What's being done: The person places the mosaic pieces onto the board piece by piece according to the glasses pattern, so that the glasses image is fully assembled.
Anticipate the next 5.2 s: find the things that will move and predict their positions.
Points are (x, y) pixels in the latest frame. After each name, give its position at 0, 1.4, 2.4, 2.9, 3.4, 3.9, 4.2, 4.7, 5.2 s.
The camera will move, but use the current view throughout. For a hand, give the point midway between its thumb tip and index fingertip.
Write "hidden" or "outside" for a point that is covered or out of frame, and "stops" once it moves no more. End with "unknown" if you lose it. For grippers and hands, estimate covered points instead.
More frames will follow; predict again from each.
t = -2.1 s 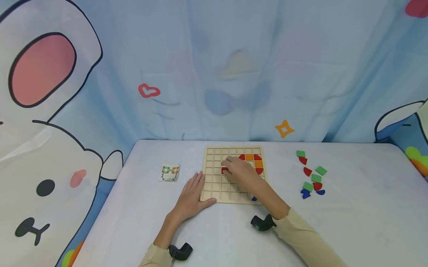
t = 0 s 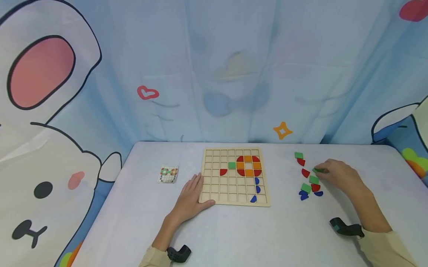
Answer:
green square tile: (319, 171) (227, 162) (224, 165) stops
right hand: (325, 171) (237, 163) (234, 166) (235, 167) (253, 157) (308, 156) (312, 159) (309, 164) (310, 158)

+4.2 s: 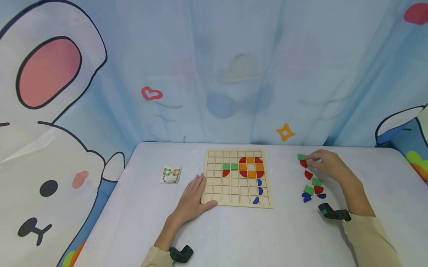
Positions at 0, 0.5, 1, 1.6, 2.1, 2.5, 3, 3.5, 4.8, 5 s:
red quarter-circle tile: (304, 163) (303, 163) (307, 160) (297, 152) (292, 152) (286, 152) (274, 156) (232, 155) (226, 160) (226, 160)
right hand: (315, 161) (312, 166) (313, 160) (305, 151) (299, 150) (293, 150) (281, 155) (241, 155) (235, 162) (235, 162)

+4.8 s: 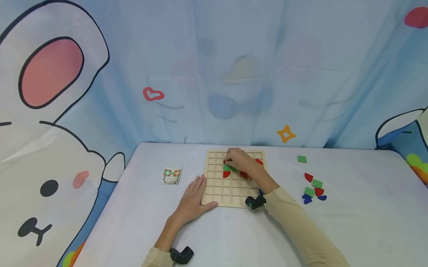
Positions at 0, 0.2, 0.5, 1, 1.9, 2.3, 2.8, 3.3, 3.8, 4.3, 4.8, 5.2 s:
green square tile: (302, 159) (302, 159) (302, 159) (302, 159) (302, 159) (302, 159) (302, 160) (299, 160) (251, 157) (220, 161) stops
right hand: (236, 163) (236, 163) (236, 161) (237, 162) (308, 157) (307, 158) (309, 161) (307, 160) (261, 157) (231, 160) stops

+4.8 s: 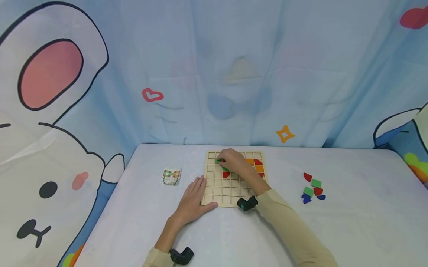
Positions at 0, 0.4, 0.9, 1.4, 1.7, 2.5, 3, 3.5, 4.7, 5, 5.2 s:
red quarter-circle tile: (308, 177) (308, 177) (308, 177) (308, 177) (308, 177) (307, 176) (305, 175) (300, 174) (224, 164) (213, 163) (213, 162)
right hand: (229, 161) (229, 162) (229, 166) (264, 174) (301, 166) (312, 177) (310, 177) (308, 176) (234, 165) (224, 162) (224, 162)

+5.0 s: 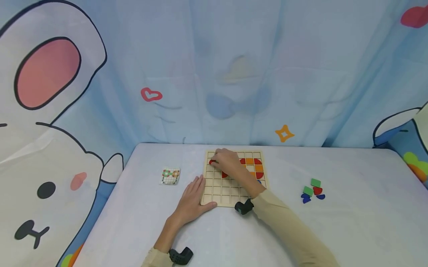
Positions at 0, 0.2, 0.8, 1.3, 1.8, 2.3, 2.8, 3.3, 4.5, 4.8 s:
green square tile: (316, 182) (316, 182) (316, 182) (316, 182) (316, 182) (316, 182) (316, 182) (316, 182) (305, 163) (270, 154)
right hand: (223, 162) (223, 161) (222, 162) (224, 162) (227, 163) (265, 185) (299, 176) (317, 181) (312, 165) (280, 156)

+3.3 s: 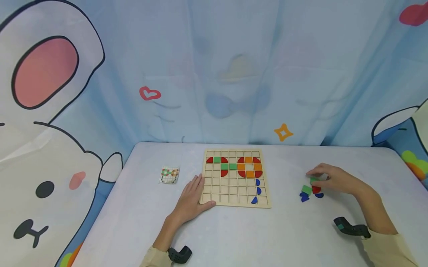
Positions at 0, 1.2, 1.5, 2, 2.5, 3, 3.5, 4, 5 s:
green square tile: (314, 181) (304, 162) (269, 153) (217, 161) (209, 167) stops
red quarter-circle tile: (316, 189) (316, 189) (316, 189) (316, 189) (316, 189) (316, 189) (316, 189) (316, 189) (314, 178)
right hand: (316, 179) (311, 164) (278, 155) (227, 161) (220, 168) (221, 167) (224, 166) (271, 175) (320, 180)

